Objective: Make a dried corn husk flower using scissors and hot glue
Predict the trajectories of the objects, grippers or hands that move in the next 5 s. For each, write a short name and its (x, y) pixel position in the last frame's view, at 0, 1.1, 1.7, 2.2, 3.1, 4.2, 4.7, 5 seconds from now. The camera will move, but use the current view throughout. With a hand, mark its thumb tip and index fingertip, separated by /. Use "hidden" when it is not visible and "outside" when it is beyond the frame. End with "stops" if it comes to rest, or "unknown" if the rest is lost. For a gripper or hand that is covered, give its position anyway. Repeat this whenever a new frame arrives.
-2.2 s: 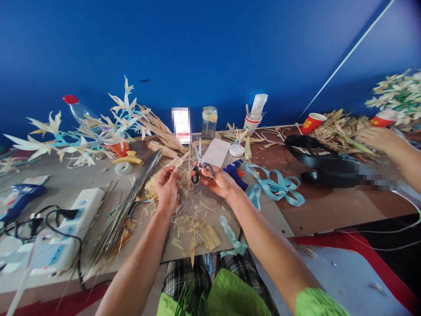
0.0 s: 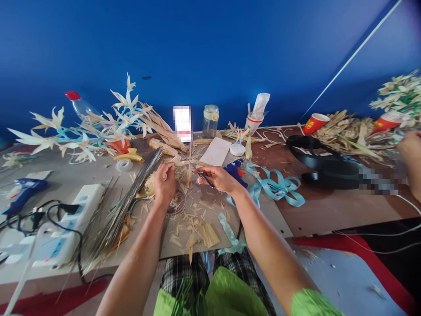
black-handled scissors: (203, 176) (202, 175) (202, 175) (203, 175) (199, 170) (201, 174) (196, 179) (198, 183)
left hand: (173, 167)/(176, 166) (173, 166)/(176, 167) (172, 166)/(176, 165) (172, 166)/(176, 164) (178, 166)/(174, 167) (179, 167)/(177, 167) (183, 168)/(178, 170) (185, 170)/(181, 172)
right hand: (197, 181)/(193, 175) (200, 183)/(194, 176) (201, 185)/(196, 180) (203, 184)/(199, 179) (195, 174)/(197, 167) (200, 179)/(204, 167) (200, 176)/(201, 166) (200, 170)/(198, 166)

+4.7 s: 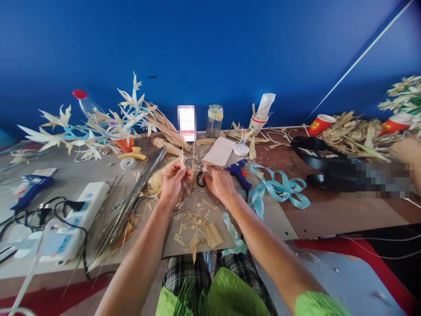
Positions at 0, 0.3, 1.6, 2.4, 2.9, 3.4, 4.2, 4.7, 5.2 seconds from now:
small corn husk petal piece: (182, 161) (185, 161) (186, 166) (212, 162) (209, 164) (207, 164) (203, 165) (208, 163) (208, 163)
left hand: (188, 167)/(182, 169) (190, 169)/(185, 171) (185, 165)/(185, 179) (185, 167)/(179, 179) (177, 165)/(179, 176) (189, 170)/(193, 172) (202, 175)/(201, 179) (187, 168)/(180, 181) (177, 165)/(176, 174)
right hand: (204, 176)/(205, 166) (204, 170)/(202, 166) (214, 161)/(218, 166) (210, 163)/(211, 168) (209, 164)/(209, 168) (208, 164)/(207, 168) (201, 172)/(202, 173) (206, 166)/(210, 172) (206, 167)/(210, 173)

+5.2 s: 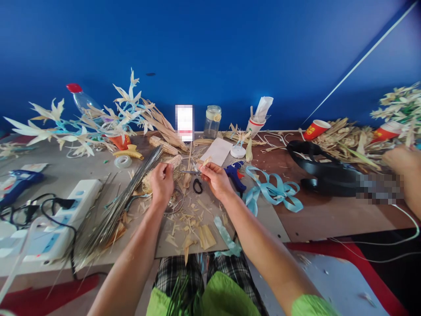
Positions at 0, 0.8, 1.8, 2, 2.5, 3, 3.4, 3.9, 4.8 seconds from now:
left hand: (172, 165)/(171, 174) (189, 174)/(194, 171) (193, 181)/(197, 177) (192, 182)/(197, 176) (192, 174)/(195, 174) (192, 174)/(191, 174) (196, 176)/(193, 173) (190, 171)/(190, 175) (199, 177)/(198, 177)
right hand: (201, 168)/(205, 174) (198, 169)/(198, 169) (200, 176)/(198, 179) (200, 177)/(198, 180) (201, 165)/(200, 171) (192, 173)/(196, 179) (194, 173)/(198, 179) (201, 167)/(201, 171) (198, 170)/(200, 173)

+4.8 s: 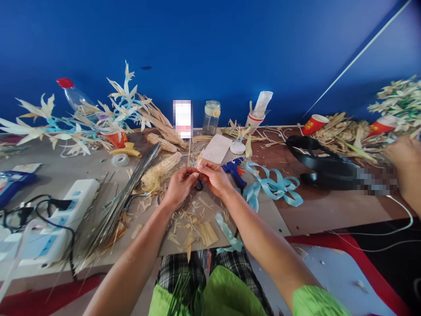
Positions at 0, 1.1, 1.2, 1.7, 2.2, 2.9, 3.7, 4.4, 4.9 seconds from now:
small corn husk petal piece: (199, 163) (171, 153) (174, 155) (173, 155) (185, 159) (188, 164) (192, 164) stops
left hand: (199, 174)/(198, 174) (175, 161)/(172, 164) stops
right hand: (198, 167)/(200, 170) (192, 181)/(185, 177) (189, 184)/(183, 179) (197, 167)/(195, 168) (191, 176)/(186, 178) (195, 167)/(195, 164) (192, 172)/(191, 170) stops

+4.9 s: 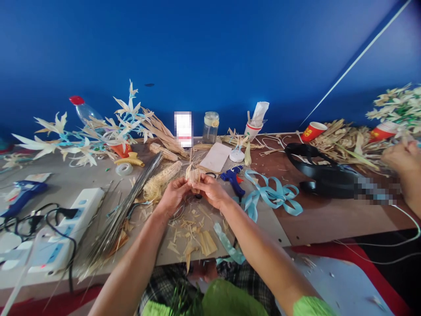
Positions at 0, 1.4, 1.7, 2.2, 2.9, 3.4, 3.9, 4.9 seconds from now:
small corn husk petal piece: (193, 176) (188, 173) (190, 174) (193, 176) (194, 174) (198, 175) (198, 175) (185, 172)
left hand: (194, 183)/(194, 184) (191, 181)/(188, 184) (196, 183)/(192, 186) (196, 184)/(194, 187) (191, 179)/(191, 178) (197, 183)/(195, 180) (197, 183)/(195, 183) (185, 178)/(183, 177)
right hand: (192, 184)/(192, 181) (198, 175)/(201, 171) (193, 180)/(192, 180) (195, 179)/(196, 182) (202, 172)/(203, 175) (202, 172)/(202, 177) (202, 173)/(202, 177) (199, 182)/(200, 184)

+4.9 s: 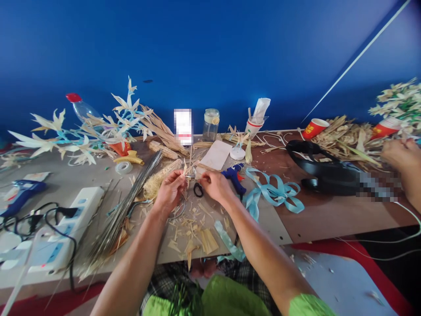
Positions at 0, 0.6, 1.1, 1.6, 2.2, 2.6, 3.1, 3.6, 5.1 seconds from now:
black-handled scissors: (198, 187) (198, 187) (198, 187) (198, 187) (196, 184) (198, 182) (202, 175) (196, 169) (204, 161)
right hand: (200, 180)/(201, 182) (199, 181)/(201, 177) (212, 165)/(211, 164) (210, 170)/(208, 162) (199, 189)/(203, 175) (202, 187)/(201, 177) (205, 175)/(205, 173) (205, 174)/(199, 173) (207, 168)/(206, 163)

